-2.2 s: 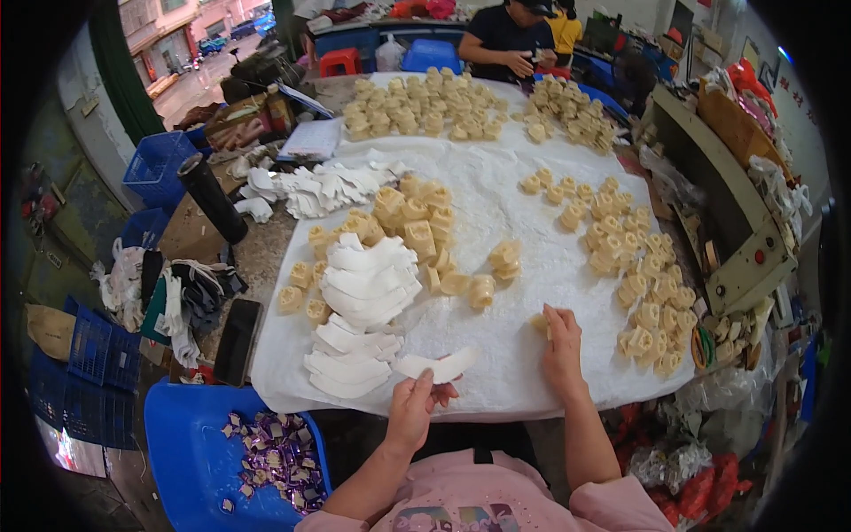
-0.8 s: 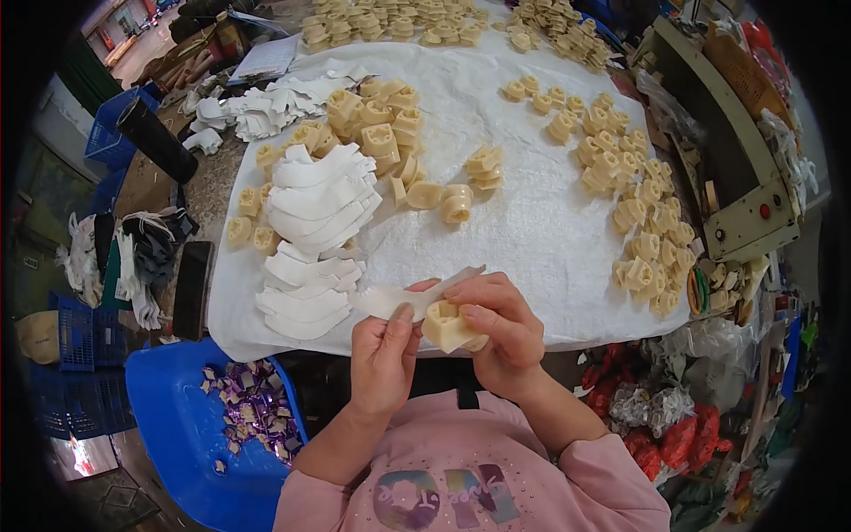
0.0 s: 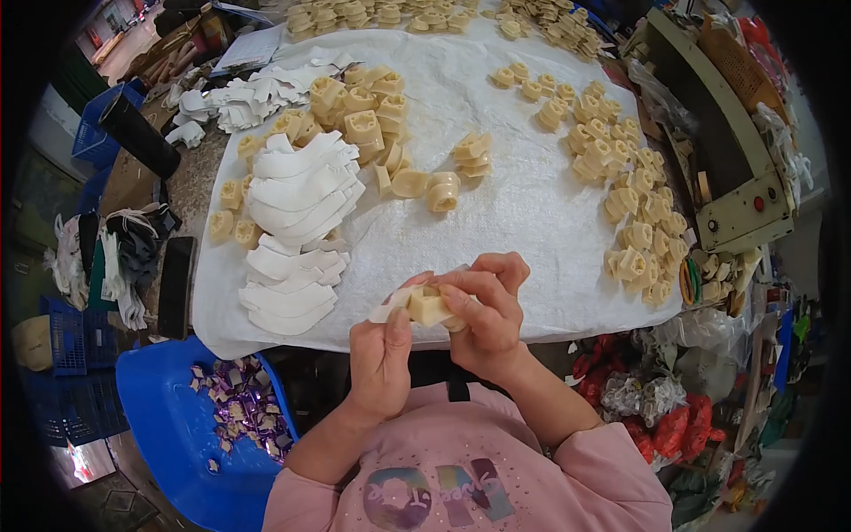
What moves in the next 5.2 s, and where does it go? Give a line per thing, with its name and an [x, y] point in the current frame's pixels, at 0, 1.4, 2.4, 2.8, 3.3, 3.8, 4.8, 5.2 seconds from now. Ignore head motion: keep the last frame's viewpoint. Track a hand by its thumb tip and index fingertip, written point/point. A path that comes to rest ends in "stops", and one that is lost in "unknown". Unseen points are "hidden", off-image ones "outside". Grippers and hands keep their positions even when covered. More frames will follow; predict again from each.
purple foil strip with white backing: [403, 298] [422, 316] [436, 308] [445, 317] [450, 325] [446, 335] [425, 318] [434, 317]
beige plastic shoe heel: [427, 306] [439, 317] [419, 332] [445, 330] [436, 329] [447, 312] [445, 316] [434, 331]
left hand: [400, 311]/[424, 282] [423, 322]/[420, 316] [406, 345]/[411, 343] [432, 350]/[437, 343] [422, 338]/[422, 339] [440, 338]/[437, 334] [439, 338]/[435, 328] [422, 321]/[436, 280]
right hand: [445, 306]/[441, 293] [451, 329]/[437, 318] [460, 316]/[445, 299] [478, 322]/[453, 313] [460, 317]/[444, 305] [447, 306]/[432, 287] [459, 323]/[453, 273] [431, 348]/[434, 303]

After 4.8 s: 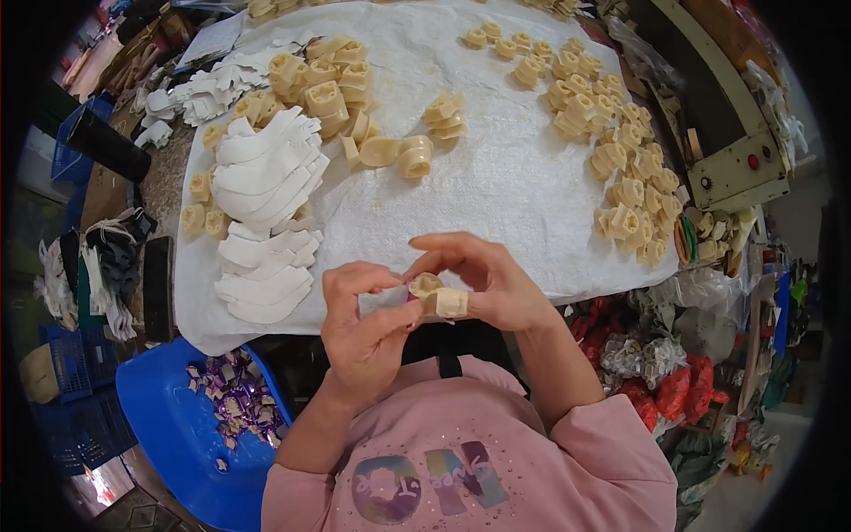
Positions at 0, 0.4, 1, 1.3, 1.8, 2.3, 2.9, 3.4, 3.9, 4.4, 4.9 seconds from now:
purple foil strip with white backing: [403, 293] [413, 290] [401, 309] [395, 290] [380, 283] [399, 324] [411, 338] [400, 327] [382, 291] [230, 392] hidden
beige plastic shoe heel: [424, 289] [414, 306] [412, 310] [409, 309] [401, 290] [404, 303] [406, 317] [388, 312] [385, 314] [225, 393] hidden
left hand: [421, 313]/[415, 302] [401, 296]/[414, 251] [408, 318]/[405, 260] [392, 298]/[387, 252] [378, 309]/[365, 237] [420, 317]/[398, 268] [423, 322]/[400, 288] [409, 306]/[376, 292] [406, 310]/[362, 299] [238, 384]/[210, 382] [237, 307]/[210, 278]
right hand: [440, 295]/[429, 242] [413, 324]/[409, 275] [410, 307]/[395, 297] [420, 307]/[391, 272] [419, 280]/[408, 250] [414, 268]/[407, 277] [424, 280]/[409, 293] [408, 283]/[379, 285] [391, 299]/[375, 284] [296, 284]/[284, 270] [252, 281]/[238, 283]

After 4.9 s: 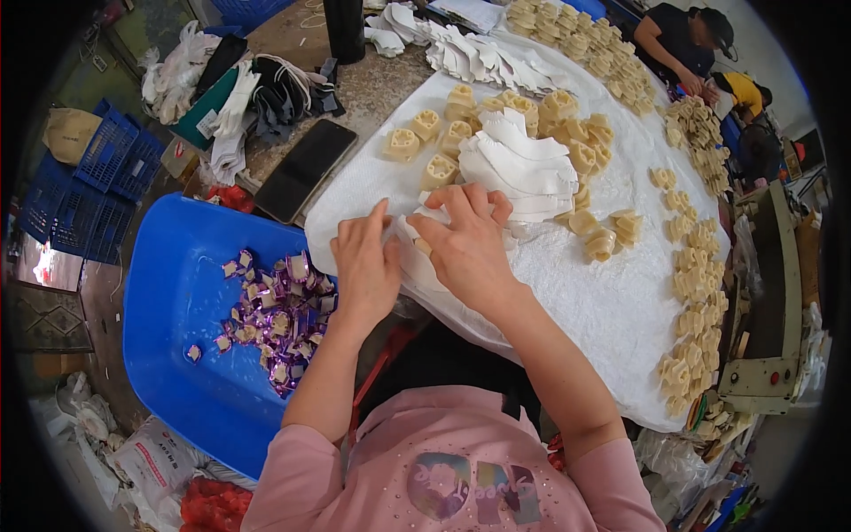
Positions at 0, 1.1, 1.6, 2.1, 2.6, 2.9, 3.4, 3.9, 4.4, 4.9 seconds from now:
purple foil strip with white backing: hidden [419, 233] [520, 271] [561, 299] [520, 301] [503, 288] [578, 294] [576, 299] [539, 264] [526, 272]
beige plastic shoe heel: hidden hidden hidden hidden [600, 233] [605, 257] [597, 267] [600, 276] [619, 294] [611, 309]
beige plastic shoe heel: hidden hidden hidden hidden [608, 238] [615, 254] [605, 264] [604, 274] [627, 291] [614, 308]
beige plastic shoe heel: [600, 249] [600, 249] [600, 249] [600, 249] [596, 242] [602, 252] [592, 262] [603, 277] [588, 262] [584, 272]
left hand: [388, 245]/[387, 203] [404, 220]/[396, 192] [397, 227]/[400, 207] [535, 334]/[561, 302] [522, 298]/[532, 298] [504, 283]/[514, 288] [577, 285]/[587, 282] [577, 301]/[584, 293] [543, 259]/[551, 253] [529, 269]/[540, 262]
right hand: [436, 238]/[421, 229] [438, 232]/[418, 227] [562, 268]/[572, 267] [580, 335]/[586, 324] [590, 261]/[592, 243] [601, 281]/[612, 265] [599, 286]/[600, 269] [609, 282]/[611, 271] [611, 304]/[624, 280] [610, 330]/[617, 314]

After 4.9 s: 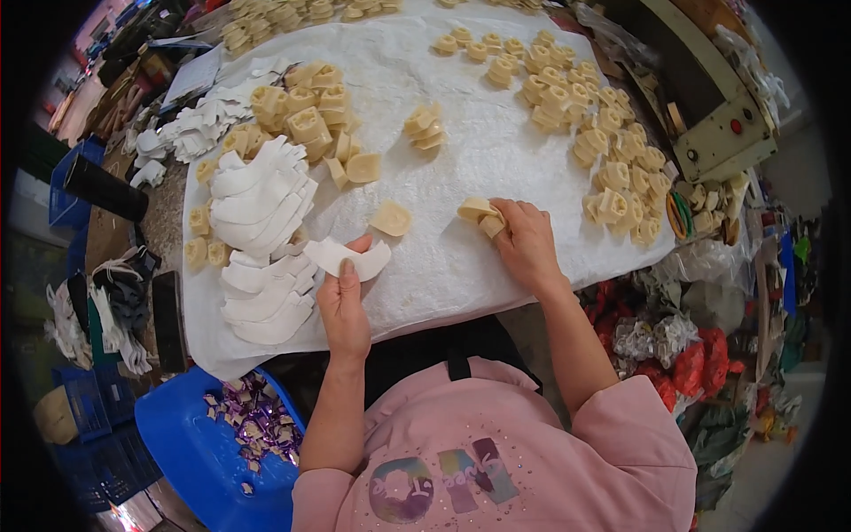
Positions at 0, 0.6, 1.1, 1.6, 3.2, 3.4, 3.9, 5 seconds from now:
purple foil strip with white backing: [348, 262] [360, 280] [360, 288] [360, 302] [398, 302] [395, 309] [412, 320] [401, 293]
beige plastic shoe heel: [483, 209] [449, 254] [475, 254] [395, 317] [409, 300] [411, 305] [410, 312] [414, 298]
beige plastic shoe heel: [471, 213] [434, 231] stops
left hand: [343, 261]/[360, 239] [337, 283]/[356, 258] [345, 291]/[368, 267] [358, 309]/[383, 281] [391, 309]/[385, 288] [400, 309]/[394, 296] [408, 321]/[398, 322] [404, 315]/[408, 310]
right hand: [498, 229]/[493, 207] [458, 261]/[439, 237] [497, 266]/[476, 236] [412, 306]/[404, 299] [423, 303]/[407, 296] [424, 313]/[413, 304] [415, 328]/[409, 315] [433, 301]/[413, 291]

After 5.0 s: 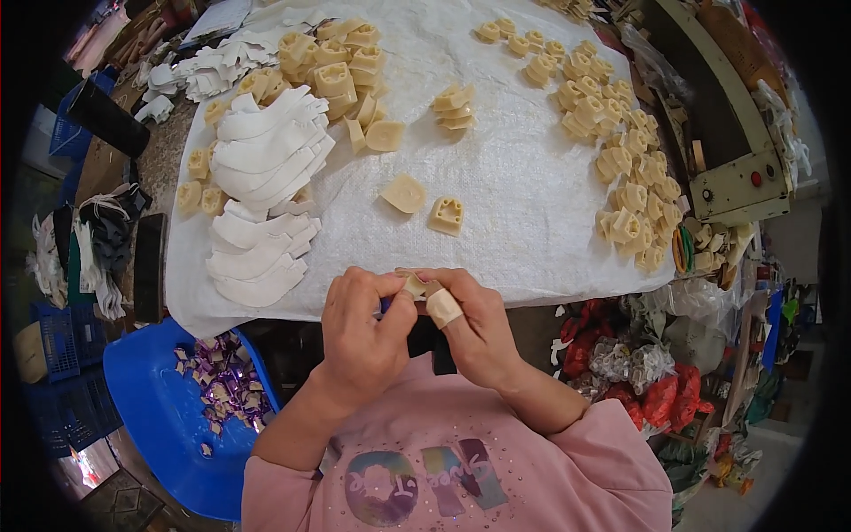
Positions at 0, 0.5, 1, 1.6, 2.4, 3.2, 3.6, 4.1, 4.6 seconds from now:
purple foil strip with white backing: [403, 278] [422, 326] [376, 301] [406, 306] [391, 292] [367, 282] [356, 279] [392, 316] [408, 329]
beige plastic shoe heel: [415, 286] [424, 322] [396, 302] [425, 307] [404, 312] [382, 301] [374, 296] [396, 292] [408, 308]
left hand: [401, 302]/[408, 298] [412, 328]/[406, 335] [396, 305]/[386, 299] [418, 306]/[407, 297] [393, 311]/[400, 256] [358, 291]/[362, 240] [295, 292]/[343, 231] [403, 314]/[383, 269] [410, 324]/[391, 290]
right hand: [436, 292]/[415, 278] [427, 325]/[407, 290] [428, 281]/[407, 252] [421, 299]/[422, 285] [404, 331]/[398, 281] [392, 297]/[363, 264] [398, 282]/[370, 260] [419, 275]/[407, 264] [410, 282]/[410, 286]

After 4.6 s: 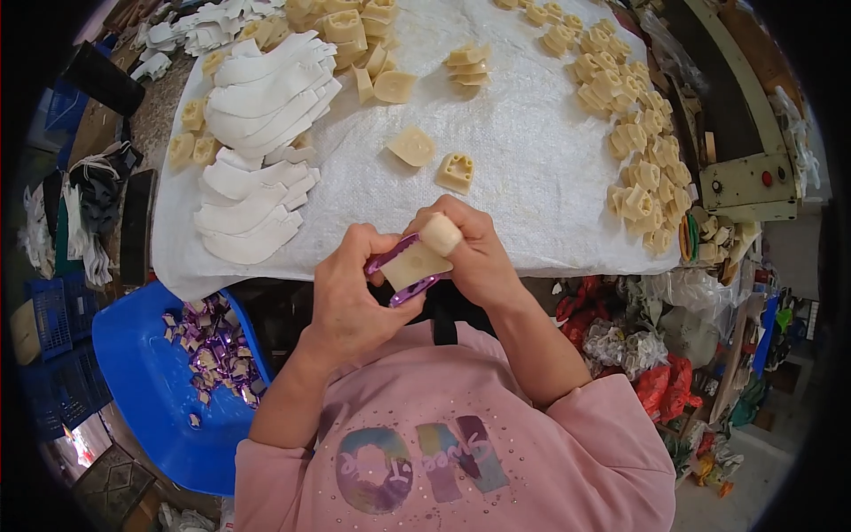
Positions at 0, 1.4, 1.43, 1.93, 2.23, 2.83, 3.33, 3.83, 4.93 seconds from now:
purple foil strip with white backing: [411, 287] [198, 338] [198, 337] hidden hidden hidden hidden hidden hidden
beige plastic shoe heel: [412, 265] [192, 339] [192, 337] hidden hidden hidden hidden hidden hidden
purple foil strip with white backing: hidden [252, 248] [252, 248] [252, 248] [239, 248] [177, 251] [309, 217] [348, 216] [309, 219]
left hand: [413, 283]/[395, 243] [209, 336]/[181, 333] [209, 339]/[179, 335] [308, 255]/[300, 233] [313, 250]/[303, 228] [310, 256]/[306, 237] [286, 235]/[320, 211] [324, 221]/[342, 209] [288, 237]/[306, 210]
right hand: [417, 235]/[415, 241] [304, 210]/[286, 188] [306, 209]/[294, 186] [311, 200]/[315, 182] [300, 208]/[303, 191] [279, 179]/[277, 170] [373, 201]/[366, 194] [374, 208]/[372, 184] [444, 189]/[433, 163]

